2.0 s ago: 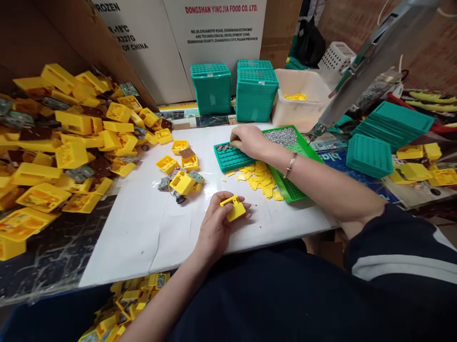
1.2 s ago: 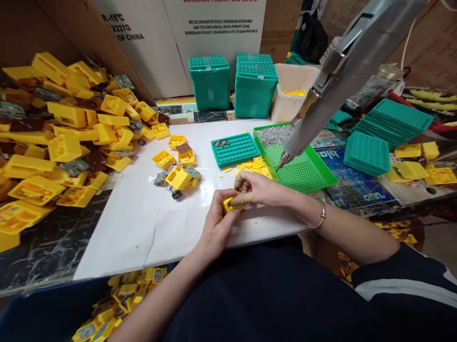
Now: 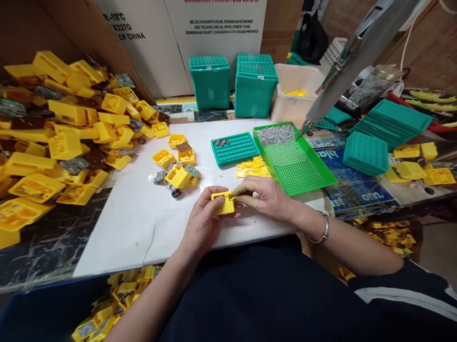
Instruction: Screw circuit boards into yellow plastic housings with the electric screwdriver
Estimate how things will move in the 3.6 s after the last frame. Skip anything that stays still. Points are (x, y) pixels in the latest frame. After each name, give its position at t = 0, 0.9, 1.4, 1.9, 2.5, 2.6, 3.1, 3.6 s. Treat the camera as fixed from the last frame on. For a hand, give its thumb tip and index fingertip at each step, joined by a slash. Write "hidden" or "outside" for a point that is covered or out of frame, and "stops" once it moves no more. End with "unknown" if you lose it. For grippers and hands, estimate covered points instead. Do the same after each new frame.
grey electric screwdriver: (357, 57) (357, 57) (357, 57) (357, 57) (344, 63) (345, 72) (330, 95) (370, 66)
yellow plastic housing: (224, 202) (245, 204) (246, 206) (248, 208) (252, 204) (254, 205) (252, 205) (252, 200)
small yellow plastic cover: (233, 198) (251, 194) (253, 198) (247, 202) (251, 196) (253, 197) (251, 197) (250, 193)
left hand: (225, 196)/(226, 191) (249, 209)/(250, 198) (250, 212)/(253, 201) (253, 206)/(249, 199) (259, 196)/(257, 195) (260, 197)/(258, 196) (259, 197)/(258, 195) (255, 198)/(255, 191)
right hand: (237, 198)/(234, 198) (244, 205)/(243, 198) (244, 204)/(245, 197) (269, 186)/(264, 177) (300, 109)/(305, 101) (304, 109)/(305, 110) (293, 118)/(293, 124) (308, 107)/(305, 113)

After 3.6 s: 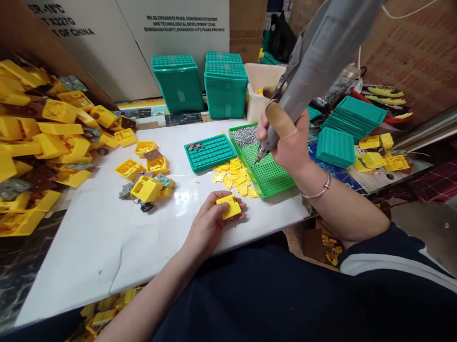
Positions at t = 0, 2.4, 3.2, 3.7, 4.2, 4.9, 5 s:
grey electric screwdriver: (314, 66) (295, 76) stops
yellow plastic housing: (146, 189) (145, 188) (68, 161) (102, 203) (198, 218) (211, 228) (211, 229)
brown and green circuit board: (126, 191) hidden (154, 178) (166, 194) (214, 198) (211, 208) (210, 208)
left hand: (231, 204)/(231, 196) (157, 194)/(147, 178) (21, 155)/(50, 145) (93, 207)/(91, 191) (204, 228)/(199, 229) (209, 228)/(215, 232) (214, 229)/(218, 225)
right hand: (265, 109)/(266, 115) (258, 153)/(252, 135) (133, 199)/(134, 193) (180, 190)/(188, 180) (233, 205)/(226, 203) (235, 215)/(233, 216) (232, 212)/(232, 216)

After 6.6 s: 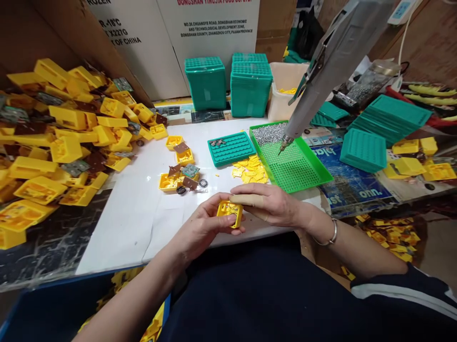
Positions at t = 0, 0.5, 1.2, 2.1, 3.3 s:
yellow plastic housing: (229, 213) (230, 204) (229, 199) (230, 207) (237, 206)
brown and green circuit board: (242, 196) (248, 206) hidden (231, 211) (237, 205)
left hand: (239, 218)/(237, 203) (240, 207)/(238, 193) (238, 201)/(233, 187) (234, 209)/(237, 196) (235, 205)/(240, 195)
right hand: (248, 209)/(230, 202) (241, 212)/(233, 196) (248, 225)/(237, 219) (235, 210)/(231, 206) (300, 157)/(306, 126)

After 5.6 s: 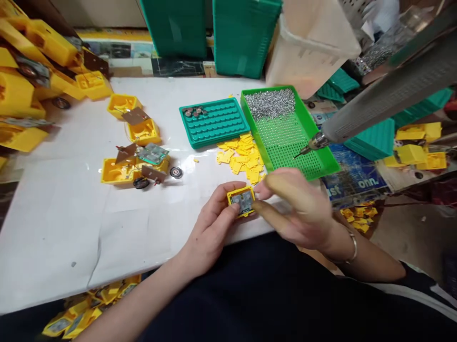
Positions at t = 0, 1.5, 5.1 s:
yellow plastic housing: (242, 201) (230, 210) (243, 205)
left hand: (239, 203)/(245, 187) (236, 229)/(237, 196) (247, 200)/(247, 191)

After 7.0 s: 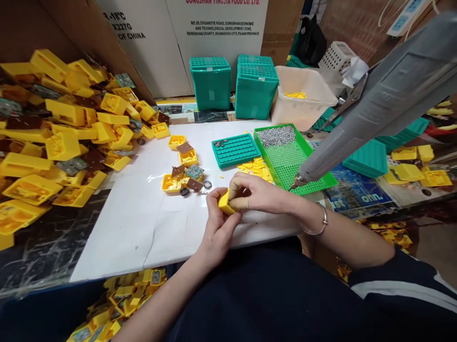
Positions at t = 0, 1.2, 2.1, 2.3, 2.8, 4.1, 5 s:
grey electric screwdriver: (382, 105) (382, 105) (382, 105) (382, 105) (382, 105) (382, 105) (333, 63)
yellow plastic housing: (227, 202) (224, 201) (224, 210) (223, 210) (230, 207) (248, 205) (256, 208)
small yellow plastic cover: hidden hidden (241, 173) (241, 176) (244, 188) (253, 197) (256, 201)
right hand: (233, 206)/(235, 202) (231, 201)/(230, 201) (244, 174)/(244, 178) (240, 173)/(240, 175) (249, 192)/(240, 187) (248, 206)/(244, 197) (294, 105)/(299, 95)

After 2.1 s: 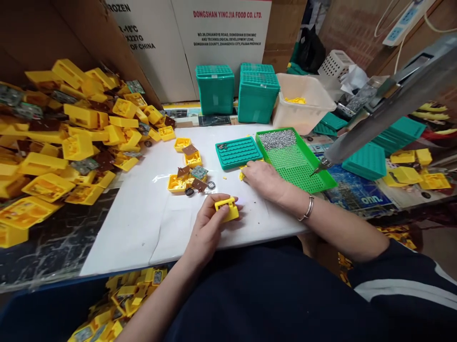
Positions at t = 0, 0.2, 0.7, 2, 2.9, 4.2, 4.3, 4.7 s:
grey electric screwdriver: (393, 100) (393, 100) (393, 100) (393, 100) (333, 72) (337, 105) (337, 105) (363, 85)
yellow plastic housing: (227, 209) (226, 209) (232, 206) (250, 204) (258, 207) (257, 207) (257, 207) (257, 202)
small yellow plastic cover: (243, 174) (243, 177) (246, 188) (254, 197) (258, 200) (257, 199) (256, 199) (255, 195)
left hand: (228, 204)/(229, 199) (228, 201)/(228, 198) (234, 198)/(234, 195) (253, 212)/(254, 201) (265, 197)/(264, 199) (264, 198)/(263, 198) (264, 198)/(264, 198) (260, 198)/(259, 192)
right hand: (246, 175)/(246, 179) (242, 174)/(242, 176) (250, 192)/(243, 186) (250, 205)/(246, 197) (293, 109)/(298, 100) (298, 121)/(300, 127) (297, 121)/(300, 127) (305, 115)/(307, 117)

